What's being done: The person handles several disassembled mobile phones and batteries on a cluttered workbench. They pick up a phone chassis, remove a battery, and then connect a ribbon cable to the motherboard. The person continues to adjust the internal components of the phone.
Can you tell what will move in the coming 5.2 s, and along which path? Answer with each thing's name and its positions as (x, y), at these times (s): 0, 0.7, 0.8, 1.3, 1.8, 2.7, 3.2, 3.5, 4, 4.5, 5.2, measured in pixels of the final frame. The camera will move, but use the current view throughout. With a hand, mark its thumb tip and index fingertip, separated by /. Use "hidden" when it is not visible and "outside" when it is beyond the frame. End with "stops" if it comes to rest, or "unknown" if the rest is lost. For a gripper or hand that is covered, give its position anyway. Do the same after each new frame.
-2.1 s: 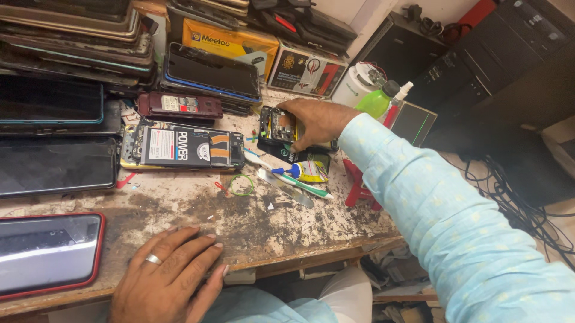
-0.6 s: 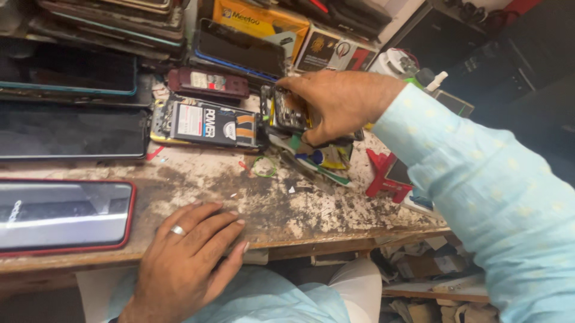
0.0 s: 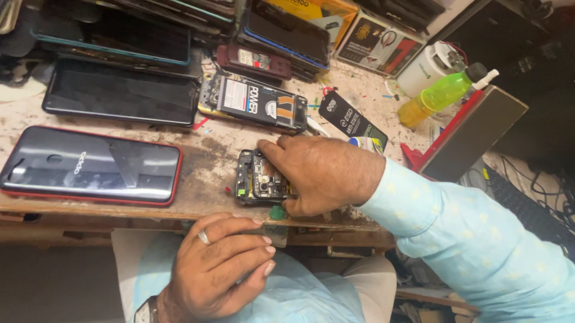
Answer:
phone chassis with motherboard and battery: (280, 179) (300, 181) (300, 180) (302, 178) (305, 178) (320, 165) (332, 152) (304, 165) (292, 167) (295, 173) (307, 199)
left hand: (269, 260)/(268, 251) (263, 234)/(258, 218) (262, 223)/(257, 206) (267, 213)/(259, 193) (268, 211)/(263, 192) (267, 217)/(259, 195) (274, 199)/(253, 157) (300, 193)/(299, 179) (283, 181)/(281, 161) (297, 189)/(286, 159) (304, 215)/(297, 179)
right hand: (289, 205)/(266, 144) (320, 220)/(316, 144) (321, 218)/(319, 147) (323, 214)/(319, 148) (326, 215)/(312, 150) (337, 201)/(324, 144) (343, 195)/(341, 130) (321, 207)/(321, 135) (340, 177)/(332, 145) (329, 196)/(325, 173) (346, 200)/(351, 181)

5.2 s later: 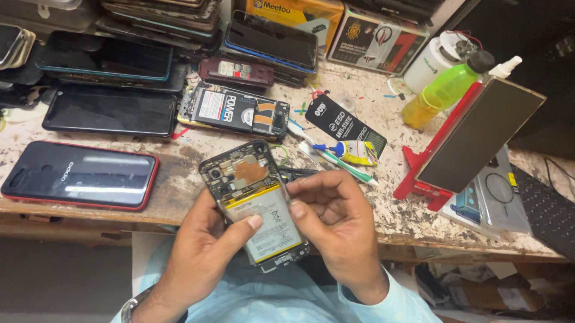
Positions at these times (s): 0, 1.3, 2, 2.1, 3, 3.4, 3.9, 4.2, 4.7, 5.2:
phone chassis with motherboard and battery: (255, 205) (163, 208) (170, 205) (171, 205) (169, 204) (170, 207) (188, 228) (195, 231) (228, 231) (235, 232)
black plastic phone midframe: (299, 176) (260, 190) (264, 184) (266, 184) (294, 160) (299, 156) (293, 158) (292, 155) (291, 159) (291, 159)
left hand: (253, 223)/(251, 185) (146, 211)/(159, 175) (154, 209)/(165, 174) (155, 210)/(166, 174) (153, 210)/(163, 176) (156, 213)/(163, 175) (169, 220)/(186, 181) (180, 226)/(189, 184) (229, 238)/(215, 208) (234, 237)/(223, 207)
right hand: (298, 207)/(304, 186) (294, 225)/(297, 175) (316, 204)/(318, 200) (317, 202)/(321, 199) (341, 194)/(346, 193) (337, 191)/(341, 188) (324, 206)/(326, 197) (322, 205)/(326, 198) (253, 237)/(267, 202) (272, 221)/(274, 214)

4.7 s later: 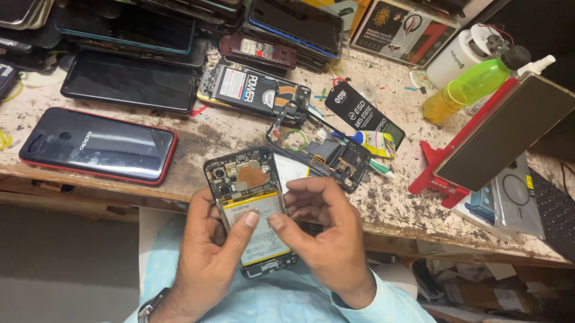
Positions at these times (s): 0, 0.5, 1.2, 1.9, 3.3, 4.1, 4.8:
phone chassis with motherboard and battery: (251, 212) (257, 213) (263, 217) (254, 224) (265, 237) (265, 239) (268, 240)
left hand: (250, 219)/(238, 187) (256, 218)/(246, 187) (263, 222)/(253, 195) (252, 202)/(253, 185) (266, 209)/(267, 194) (267, 211)/(268, 197) (269, 213)/(262, 162)
right hand: (275, 220)/(291, 186) (293, 206)/(295, 198) (284, 207)/(284, 192) (281, 216)/(279, 194) (296, 200)/(298, 171) (298, 204)/(304, 177) (300, 200)/(309, 183)

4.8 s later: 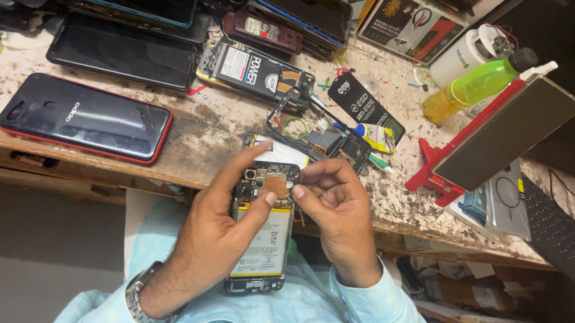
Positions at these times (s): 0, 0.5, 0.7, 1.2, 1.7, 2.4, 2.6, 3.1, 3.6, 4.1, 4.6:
phone chassis with motherboard and battery: (264, 228) (266, 223) (274, 207) (277, 194) (271, 194) (277, 195) (276, 196) (275, 197) (278, 194) (275, 198) (275, 201)
left hand: (267, 199)/(263, 147) (272, 194)/(276, 156) (281, 178)/(287, 140) (285, 166)/(282, 114) (280, 168)/(262, 99) (286, 172)/(266, 108) (285, 172)/(266, 109) (285, 176)/(272, 114) (285, 176)/(270, 117) (283, 177)/(270, 117) (285, 178)/(291, 145)
right hand: (297, 189)/(308, 172) (311, 186)/(312, 169) (313, 179)/(316, 158) (307, 166)/(311, 157) (356, 164)/(360, 161) (354, 177)/(363, 168) (333, 183)/(342, 166) (317, 186)/(327, 158) (415, 194)/(447, 164) (321, 181)/(331, 158) (306, 182)/(312, 158)

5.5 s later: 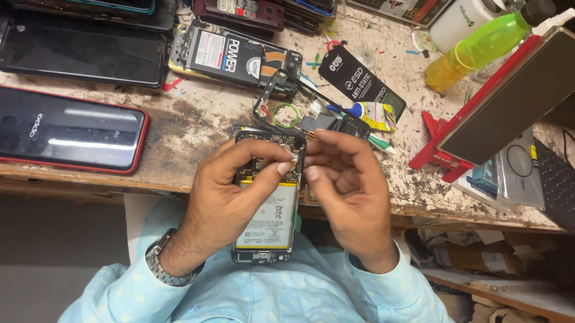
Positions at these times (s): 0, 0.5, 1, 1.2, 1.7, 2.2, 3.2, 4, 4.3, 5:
left hand: (281, 167)/(285, 156) (277, 164)/(279, 156) (278, 167)/(280, 156) (280, 169)/(281, 158) (279, 170)/(283, 159) (276, 171)/(281, 159) (275, 174)/(278, 161) (269, 170)/(273, 156) stops
right hand: (311, 173)/(319, 135) (316, 171)/(316, 140) (298, 178)/(308, 131) (296, 176)/(308, 131) (296, 182)/(307, 132) (300, 178)/(306, 134) (295, 178)/(309, 135) (308, 194)/(304, 182) (307, 194)/(302, 180) (303, 187)/(305, 176)

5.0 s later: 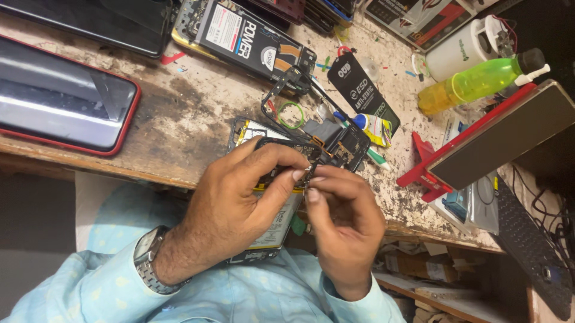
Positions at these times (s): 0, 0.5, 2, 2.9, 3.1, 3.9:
right hand: (313, 194)/(319, 184) (304, 195)/(306, 184) (306, 184)/(316, 175) (307, 183)/(326, 166) stops

